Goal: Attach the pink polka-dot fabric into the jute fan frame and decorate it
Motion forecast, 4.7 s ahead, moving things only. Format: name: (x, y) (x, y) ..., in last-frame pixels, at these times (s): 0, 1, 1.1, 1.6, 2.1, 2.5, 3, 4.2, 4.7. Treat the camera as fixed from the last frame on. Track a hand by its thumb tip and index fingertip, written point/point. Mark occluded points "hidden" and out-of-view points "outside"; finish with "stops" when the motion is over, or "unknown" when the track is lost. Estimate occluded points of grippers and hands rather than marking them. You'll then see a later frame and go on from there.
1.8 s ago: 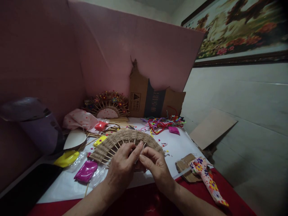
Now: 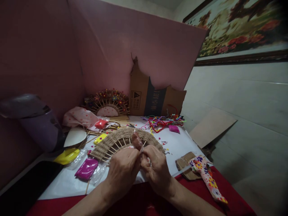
brown clay in clear plastic bag: (137, 142) (136, 143) (135, 142) (132, 146) (131, 147) (133, 147) (138, 148) (136, 152) (140, 147)
left hand: (140, 155)/(139, 165) (140, 156)/(137, 165) (138, 155)/(136, 165) (135, 156)/(135, 165) (137, 159)/(137, 168) (138, 152)/(135, 135) (137, 149)/(139, 140) (133, 152)/(136, 144) (138, 151)/(139, 144)
right hand: (144, 155)/(142, 160) (144, 155)/(142, 160) (145, 153)/(144, 159) (144, 156)/(139, 153) (142, 154)/(135, 150) (146, 146)/(142, 143) (143, 149)/(142, 143) (140, 156)/(136, 153) (151, 140)/(150, 142)

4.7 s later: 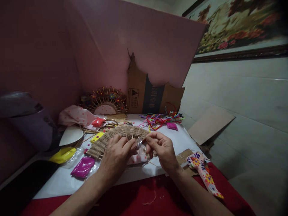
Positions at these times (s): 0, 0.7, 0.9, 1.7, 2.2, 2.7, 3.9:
brown clay in clear plastic bag: (136, 145) (135, 146) (135, 146) (132, 143) (130, 141) (134, 149) (132, 152)
left hand: (134, 149)/(136, 142) (134, 148)/(134, 141) (134, 149)/(134, 142) (132, 144)/(132, 139) (131, 144)/(131, 134) (135, 150)/(134, 139) (132, 146)/(136, 145)
right hand: (147, 137)/(146, 140) (140, 148)/(141, 145) (141, 148)/(139, 145) (155, 133)/(154, 140) (144, 152)/(134, 141) (141, 158)/(132, 160) (139, 152)/(141, 148)

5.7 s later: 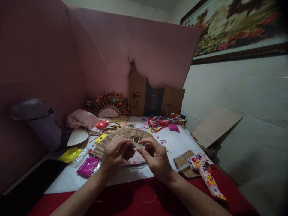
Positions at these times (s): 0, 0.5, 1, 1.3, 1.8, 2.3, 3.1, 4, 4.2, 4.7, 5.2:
brown clay in clear plastic bag: (129, 151) (130, 153) (130, 154) (128, 154) (128, 154) (130, 156) (100, 140) (84, 148) (86, 147) (83, 143) (83, 143)
small piece of brown clay: hidden hidden hidden hidden hidden (138, 148) (142, 143) (146, 139) (143, 141) (142, 142) (141, 144)
left hand: (129, 143)/(133, 144) (130, 144)/(135, 146) (131, 146)/(136, 148) (128, 143)/(132, 147) (128, 143)/(131, 148) (129, 143)/(132, 148) (104, 127)/(102, 132) (91, 126)/(90, 128) (87, 139)/(92, 135) (88, 156)/(78, 168) (124, 146)/(123, 153)
right hand: (139, 150)/(139, 145) (137, 152)/(137, 146) (135, 155)/(136, 153) (133, 156)/(130, 151) (136, 152)/(134, 147) (138, 148)/(141, 151) (143, 142)/(143, 144) (146, 138)/(144, 147) (145, 140)/(144, 143) (143, 142)/(142, 142) (140, 147)/(141, 143)

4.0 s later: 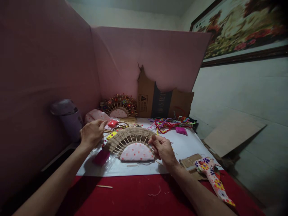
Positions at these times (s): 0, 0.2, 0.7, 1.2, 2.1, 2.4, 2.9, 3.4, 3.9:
small piece of brown clay: (152, 137) (149, 138) (149, 139) (147, 141) (165, 131) (161, 132) (149, 140) hidden hidden
left hand: (105, 122)/(104, 125) (101, 134)/(105, 131) (101, 148)/(94, 157) (132, 140)/(131, 147) (143, 138)/(140, 139) (144, 141)/(143, 138) (147, 144)/(149, 141) unknown
right hand: (152, 135)/(150, 144) (151, 137)/(150, 140) (149, 139)/(148, 140) (146, 143)/(147, 140) (166, 130)/(161, 132) (163, 131)/(159, 133) (160, 134)/(151, 134) (169, 153)/(152, 126) (140, 155)/(134, 127)

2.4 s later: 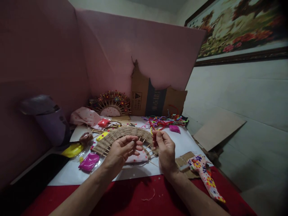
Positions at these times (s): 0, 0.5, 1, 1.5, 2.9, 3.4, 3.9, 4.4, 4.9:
small piece of brown clay: (156, 133) (143, 142) hidden hidden hidden hidden hidden hidden hidden
left hand: (138, 143)/(137, 139) (141, 147)/(143, 143) unknown
right hand: (158, 132)/(153, 134) (155, 135)/(145, 135) (168, 162)/(147, 128) (133, 165)/(126, 129) (140, 168)/(130, 135) (158, 127)/(146, 113) (135, 175)/(127, 142) (143, 131)/(141, 114) (153, 115)/(152, 115)

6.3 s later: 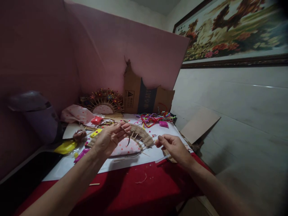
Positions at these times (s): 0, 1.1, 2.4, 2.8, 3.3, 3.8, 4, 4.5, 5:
small piece of brown clay: (129, 139) (128, 145) (127, 148) (127, 149) (128, 151) stops
floral hot glue gun: hidden (184, 153) (188, 145) (183, 140) (185, 138) (191, 137) (191, 137) (188, 138) (182, 138)
small cardboard scrap: (168, 154) (168, 154) (177, 148) (174, 145) (170, 145) stops
left hand: (122, 125)/(125, 122) (120, 132)/(122, 129) (120, 136)/(123, 133) (121, 136)/(125, 134) (123, 138)/(126, 136) (124, 139)/(127, 136) stops
right hand: (157, 136)/(155, 145) (182, 155)/(185, 151) (187, 152)/(189, 138) (179, 144)/(182, 140) (180, 141)/(181, 136) (192, 136)/(185, 133) (192, 136)/(184, 133) (184, 139)/(181, 141) (184, 138)/(177, 136)

